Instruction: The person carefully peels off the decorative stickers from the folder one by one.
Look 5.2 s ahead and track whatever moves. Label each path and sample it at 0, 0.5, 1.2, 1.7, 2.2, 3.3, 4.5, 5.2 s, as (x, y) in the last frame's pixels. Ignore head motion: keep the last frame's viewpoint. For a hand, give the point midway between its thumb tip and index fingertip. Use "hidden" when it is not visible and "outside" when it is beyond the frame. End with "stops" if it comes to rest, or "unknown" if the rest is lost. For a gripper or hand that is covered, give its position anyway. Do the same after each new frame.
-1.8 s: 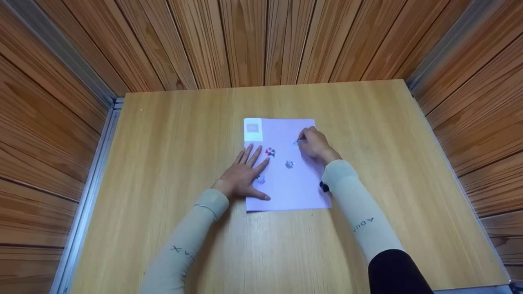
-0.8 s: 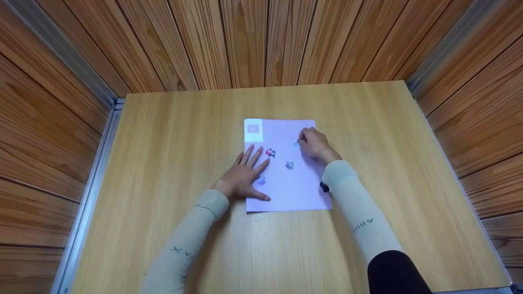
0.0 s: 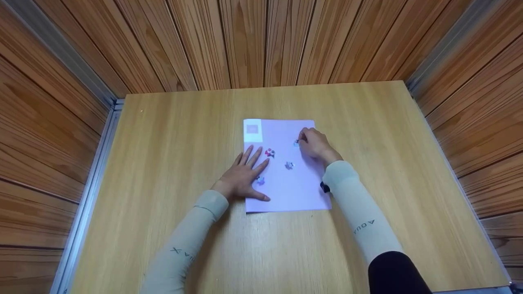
pale blue-white sticker: (297, 143) (297, 143) (298, 144) (302, 147) (313, 153) hidden (341, 146) (340, 146)
right hand: (305, 141) (305, 140) (305, 139) (309, 142) (320, 147) unknown

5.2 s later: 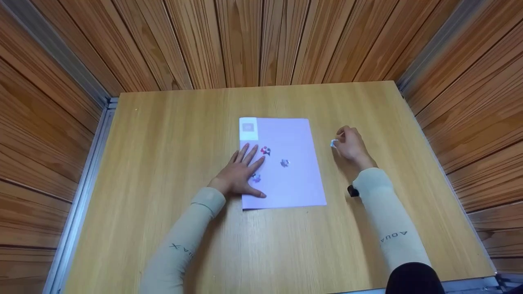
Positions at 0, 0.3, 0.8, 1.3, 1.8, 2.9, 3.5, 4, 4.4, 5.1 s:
right hand: (339, 139) (330, 139) (307, 148) (294, 157) (288, 160) stops

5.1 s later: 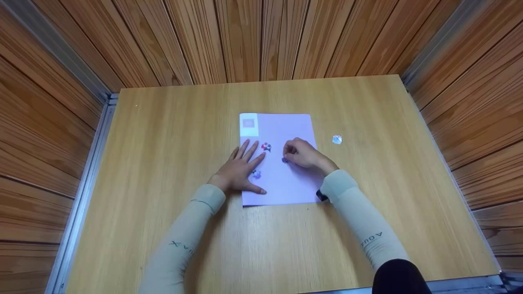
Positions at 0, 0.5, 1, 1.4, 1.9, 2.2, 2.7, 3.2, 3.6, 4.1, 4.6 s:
blue-purple sticker: (285, 159) (286, 159) (287, 159) (293, 156) (309, 156) (319, 155) (336, 154) (348, 153) stops
right hand: (289, 157) (289, 156) (290, 154) (298, 152) (315, 151) unknown

